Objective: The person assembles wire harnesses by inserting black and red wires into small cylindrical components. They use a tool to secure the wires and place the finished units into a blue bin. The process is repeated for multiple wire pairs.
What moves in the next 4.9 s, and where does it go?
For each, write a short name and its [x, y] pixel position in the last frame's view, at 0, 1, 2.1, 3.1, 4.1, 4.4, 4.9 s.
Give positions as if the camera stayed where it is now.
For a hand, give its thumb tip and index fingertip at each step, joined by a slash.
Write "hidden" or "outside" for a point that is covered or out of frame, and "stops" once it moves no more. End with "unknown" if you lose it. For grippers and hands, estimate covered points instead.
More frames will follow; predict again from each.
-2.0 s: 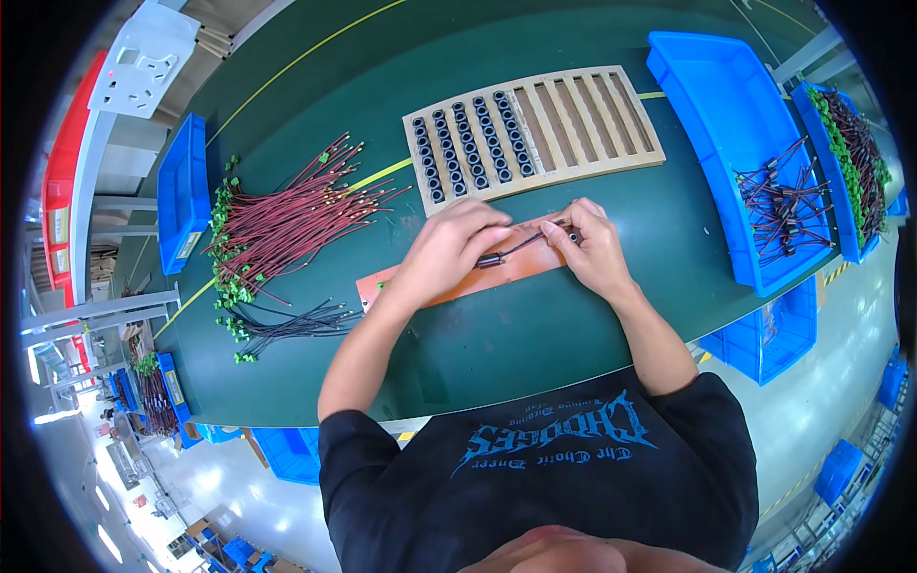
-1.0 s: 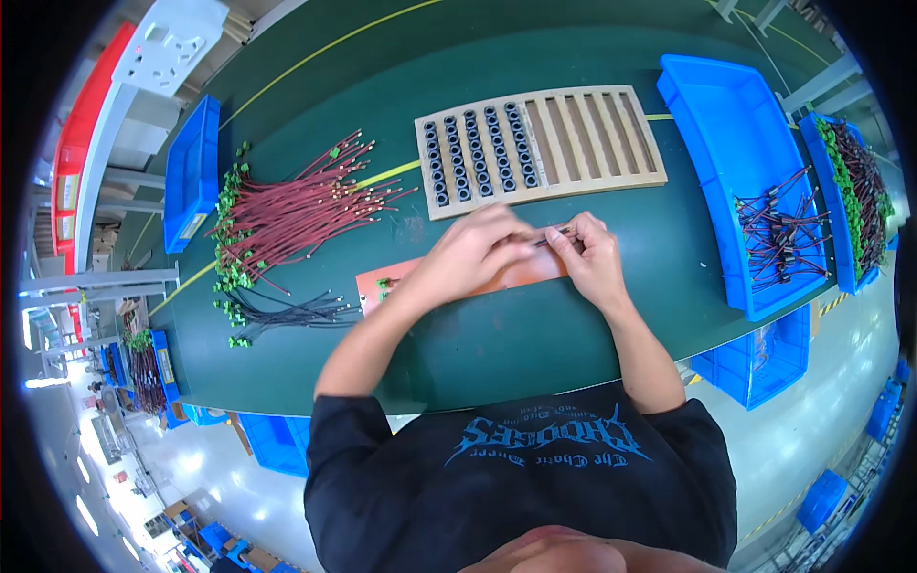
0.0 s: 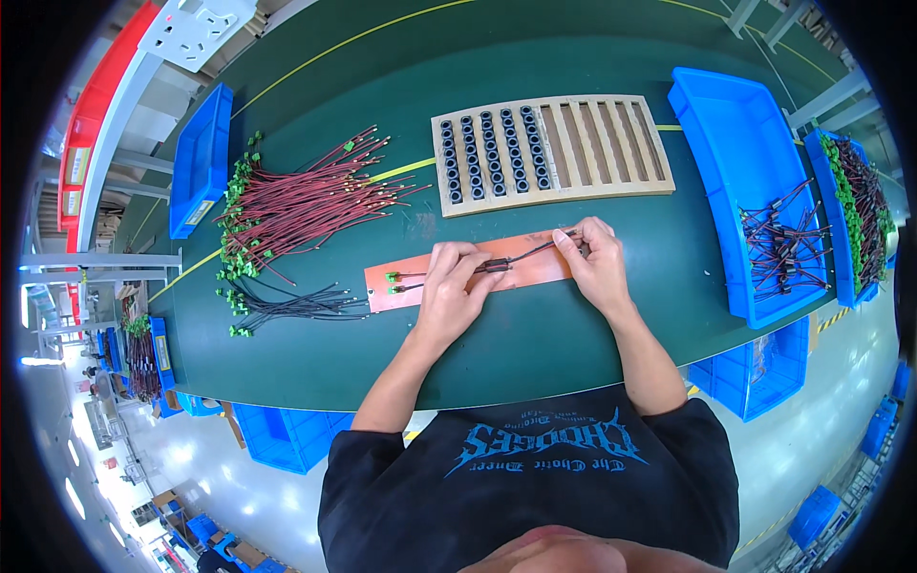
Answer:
red and black wire harness with ferrite core: [496, 265] [495, 267] [434, 224] [480, 212] [798, 176] [779, 216] hidden
left hand: [497, 273]/[490, 255] [549, 263]/[533, 267] [400, 227]/[436, 215] [489, 231]/[494, 210] [530, 319]/[540, 309] [539, 318]/[548, 310] [539, 321]/[546, 312]
right hand: [557, 234]/[568, 244] [558, 240]/[570, 250] [460, 164]/[472, 179] [511, 130]/[529, 149] [849, 131]/[847, 139] [829, 202]/[839, 203] [703, 128]/[703, 124]

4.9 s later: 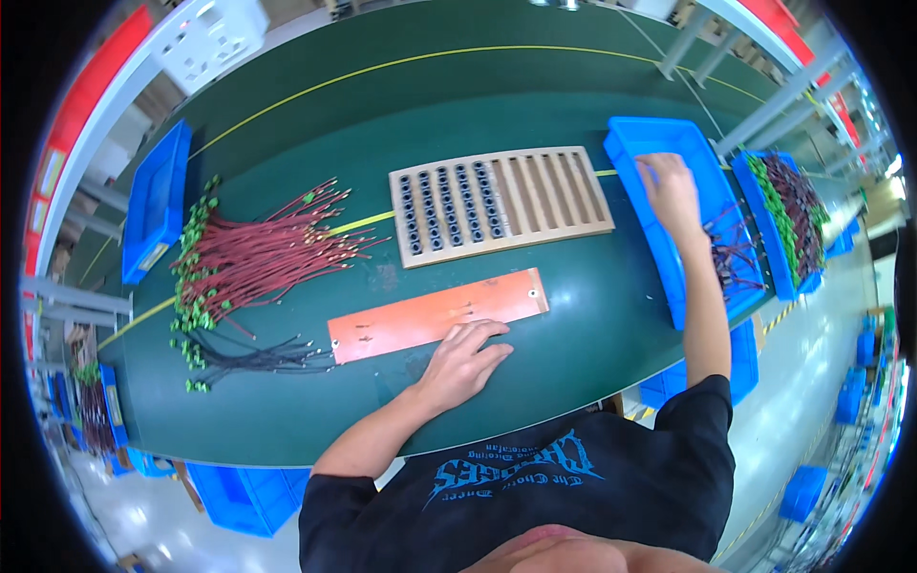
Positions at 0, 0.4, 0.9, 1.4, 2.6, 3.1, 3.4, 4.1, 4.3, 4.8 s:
red wire with green connector: hidden hidden [242, 324] [146, 263] [186, 349] [124, 329] [109, 336] [467, 334] [466, 338] [488, 323]
black wire with green connector: hidden hidden hidden hidden [230, 358] [157, 340] [129, 355] [471, 332] [483, 331] [490, 319]
black cylindrical ferrite core: hidden hidden hidden [519, 215] [515, 205] [518, 202] [521, 196] [515, 282] stops
left hand: [501, 360]/[507, 351] [489, 357]/[495, 345] [219, 324]/[222, 314] [117, 258]/[115, 246] [194, 359]/[194, 354] [111, 339]/[107, 323] [88, 333]/[80, 311] [460, 345]/[461, 339] [479, 339]/[480, 334] [484, 329]/[486, 328]
right hand: [640, 170]/[640, 166] [492, 204]/[506, 182] [505, 223]/[519, 212] [516, 213]/[523, 206] [514, 208]/[518, 197] [517, 204]/[519, 194] [529, 192]/[524, 185] [538, 267]/[497, 282] [529, 274]/[490, 291] [535, 265]/[491, 282]

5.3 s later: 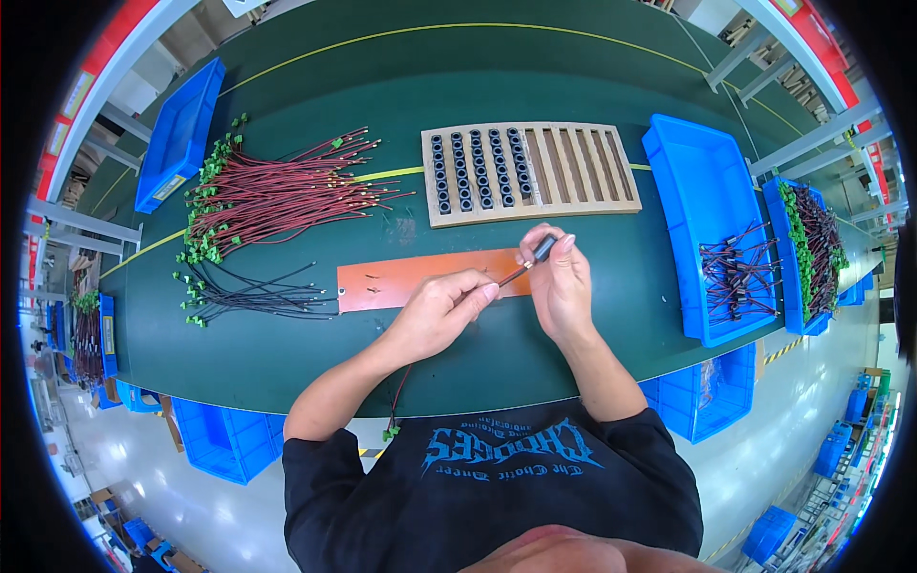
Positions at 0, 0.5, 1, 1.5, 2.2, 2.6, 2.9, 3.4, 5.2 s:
red wire with green connector: [502, 284] [498, 278] [421, 361] [476, 283] [535, 293] [488, 272] [473, 266] [471, 271] [491, 265]
black wire with green connector: [503, 281] [500, 275] [415, 366] [476, 280] [522, 289] [486, 272] [475, 264] [469, 271] [479, 269]
black cylindrical ferrite core: [545, 248] [534, 248] [498, 272] [573, 228] [450, 308] [439, 280] [417, 276] stops
left hand: [493, 292]/[495, 297] [489, 287]/[494, 294] [488, 286]/[482, 256] [433, 304]/[442, 322] [429, 315]/[434, 313] [380, 310]/[379, 280] [355, 278]/[363, 270] stops
right hand: [568, 237]/[523, 241] [558, 234]/[520, 240] [517, 254]/[488, 247] [589, 217]/[563, 212] [472, 295]/[448, 293] [450, 273]/[427, 268] [427, 271]/[406, 266] [427, 272]/[408, 267] [424, 279]/[410, 275]

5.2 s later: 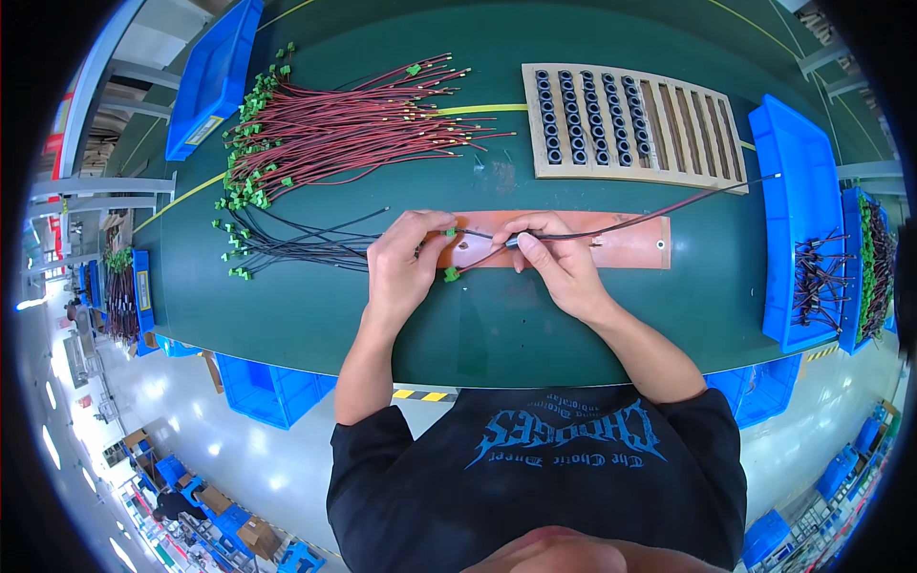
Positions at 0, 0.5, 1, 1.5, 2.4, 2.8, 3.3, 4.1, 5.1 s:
red wire with green connector: [602, 231] [599, 228] [565, 227] [571, 239] [597, 221] [515, 199] [498, 203] [513, 218] [566, 199]
black wire with green connector: [587, 233] [584, 232] [557, 222] [574, 216] [553, 204] [513, 194] [500, 203] [510, 217] [567, 201]
black cylindrical ferrite core: [514, 241] [512, 241] [509, 244] [512, 250] [527, 229] hidden hidden [538, 242] [583, 210]
left hand: [441, 235]/[445, 216] [440, 240]/[438, 217] [448, 269]/[443, 254] [453, 252]/[446, 240] [455, 248]/[458, 234] [510, 261]/[543, 227] [442, 195]/[460, 160] [508, 192]/[512, 180] [542, 213]/[544, 202]
right hand: [525, 239]/[508, 231] [521, 236]/[503, 232] [513, 242]/[502, 234] [514, 249]/[500, 242] [515, 236]/[499, 216] [508, 241]/[504, 226] [504, 228]/[506, 236] [517, 243]/[514, 232] [591, 202]/[601, 202]

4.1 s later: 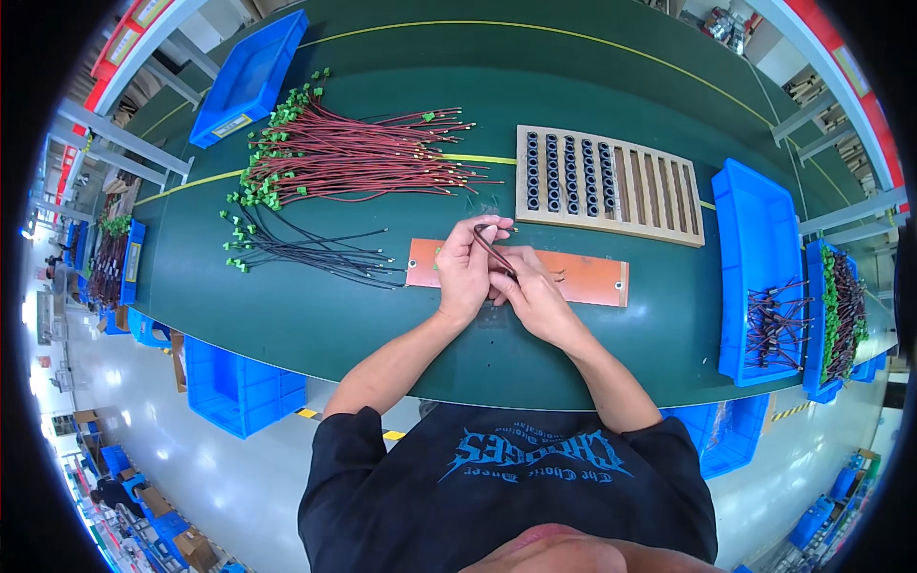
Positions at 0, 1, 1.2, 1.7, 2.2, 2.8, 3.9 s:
red wire with green connector: [493, 252] [540, 242] [551, 257] [551, 259] [533, 259] [525, 276] [534, 269]
black wire with green connector: [490, 251] [540, 243] [549, 257] [550, 259] [533, 258] [524, 271] [532, 267]
black cylindrical ferrite core: [512, 275] [553, 253] [543, 252] [548, 258] [545, 253] [536, 270] [559, 273]
left hand: [492, 229]/[496, 220] [518, 251]/[520, 242] [521, 258]/[524, 253] [533, 266]/[533, 262] [525, 263]/[527, 262] [538, 279]/[535, 255] [556, 278]/[559, 272]
right hand: [493, 273]/[492, 265] [561, 246]/[569, 247] [559, 247]/[573, 249] [559, 250]/[575, 254] [565, 259]/[570, 243] [563, 267]/[569, 267] [575, 274]/[574, 274]

